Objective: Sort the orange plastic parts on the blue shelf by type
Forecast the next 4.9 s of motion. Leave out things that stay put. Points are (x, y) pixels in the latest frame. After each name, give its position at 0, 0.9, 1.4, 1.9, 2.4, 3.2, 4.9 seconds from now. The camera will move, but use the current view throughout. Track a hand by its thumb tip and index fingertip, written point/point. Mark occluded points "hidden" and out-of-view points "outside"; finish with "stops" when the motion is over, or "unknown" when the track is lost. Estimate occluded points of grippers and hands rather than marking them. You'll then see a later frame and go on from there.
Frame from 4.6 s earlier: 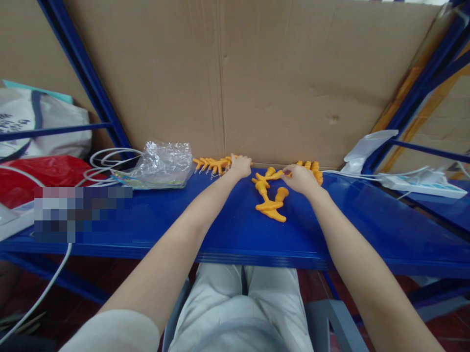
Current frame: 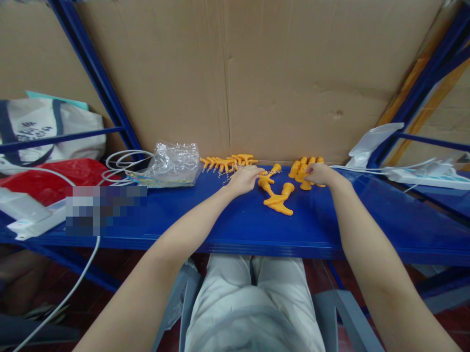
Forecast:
orange T-handle corkscrew: (264, 174) (265, 175) (265, 175) (255, 168) (254, 166) (264, 159) (252, 157)
left hand: (256, 175)/(264, 172) (257, 177)/(265, 174) (258, 178)/(266, 175) (249, 172)/(254, 168) (247, 170)/(252, 168) (259, 166)/(264, 160) (255, 171)/(258, 162)
right hand: (304, 178)/(303, 177) (309, 175)/(301, 170) (291, 173)/(287, 168) (271, 186)/(268, 174) (273, 188)/(270, 177) (272, 189)/(269, 177) (270, 191)/(266, 181)

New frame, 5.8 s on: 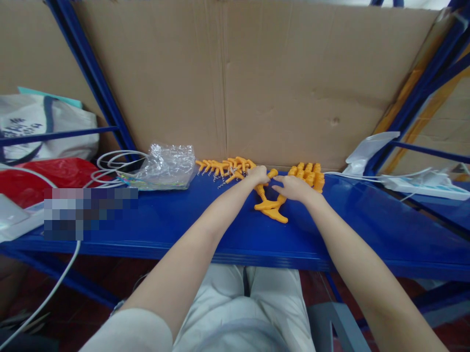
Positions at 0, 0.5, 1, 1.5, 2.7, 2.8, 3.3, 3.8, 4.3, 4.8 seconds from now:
orange corkscrew sheath: (274, 168) (276, 163) (271, 172) (269, 175) (268, 174) (268, 174) (270, 179) (270, 179) (270, 181) (272, 184)
right hand: (273, 186)/(270, 179) (277, 169)/(278, 153) (269, 167)/(268, 166) (268, 170)/(268, 173) (268, 170)/(273, 175) (269, 170)/(274, 176) (264, 178)/(272, 187) (262, 183)/(268, 187) (262, 185)/(265, 186) (269, 192)/(276, 196)

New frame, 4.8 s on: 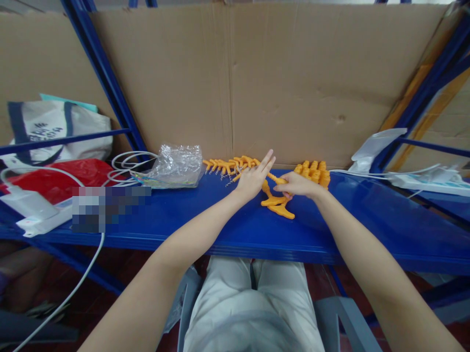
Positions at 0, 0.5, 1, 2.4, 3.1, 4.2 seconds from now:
left hand: (256, 175)/(274, 157) (256, 176)/(274, 157) (255, 188)/(269, 169) (255, 179)/(272, 160) (253, 186)/(268, 170) (251, 182)/(264, 167)
right hand: (275, 189)/(282, 193) (280, 186)/(279, 188) (279, 188)/(278, 185) (276, 179)/(278, 178) (276, 182)/(277, 181) (271, 182)/(272, 179)

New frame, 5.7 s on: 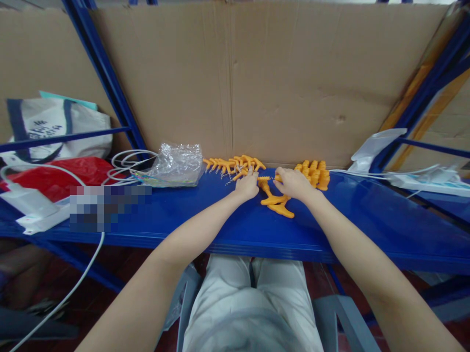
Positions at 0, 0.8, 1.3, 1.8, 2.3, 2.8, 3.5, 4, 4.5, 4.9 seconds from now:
orange T-handle corkscrew: (264, 178) (264, 177) (265, 179) (266, 181) (266, 182) (267, 181) (279, 165) stops
orange corkscrew sheath: (279, 178) (291, 172) (319, 185) (315, 184) (314, 183) (315, 178) stops
left hand: (253, 185)/(259, 172) (252, 184)/(256, 172) (252, 185)/(258, 174) (253, 185)/(261, 177) (254, 184)/(262, 177) (256, 181)/(266, 173) (274, 182)/(275, 181) (276, 185)/(274, 180) (275, 186)/(272, 183) (274, 187)/(272, 187)
right hand: (276, 179)/(276, 175) (286, 173)/(286, 171) (313, 182)/(313, 182) (318, 181)/(314, 177) (313, 177)/(313, 169) (267, 184)/(277, 190) (267, 179)/(276, 180) (266, 178)/(274, 180) (269, 182)/(272, 179) (271, 180)/(272, 179)

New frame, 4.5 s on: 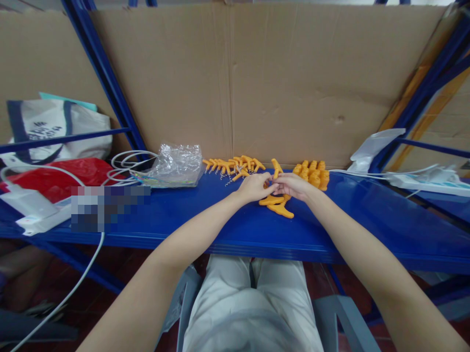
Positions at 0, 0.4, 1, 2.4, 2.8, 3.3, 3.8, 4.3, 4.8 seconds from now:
orange T-handle corkscrew: (277, 168) (276, 166) (280, 163) (268, 163) (259, 158) (275, 171) stops
left hand: (274, 186)/(272, 184) (274, 187)/(272, 187) (271, 186)/(271, 183) (275, 179)/(273, 177) (263, 170)/(263, 168) (260, 165)/(258, 170) (255, 160)/(263, 173) (257, 165)/(268, 181) (253, 167)/(267, 177)
right hand: (268, 182)/(271, 179) (271, 180)/(272, 179) (273, 178)/(273, 177) (276, 184)/(271, 184) (275, 185)/(271, 182) (275, 185)/(271, 184) (274, 186)/(269, 188) (270, 188)/(266, 188) (273, 191)/(262, 191)

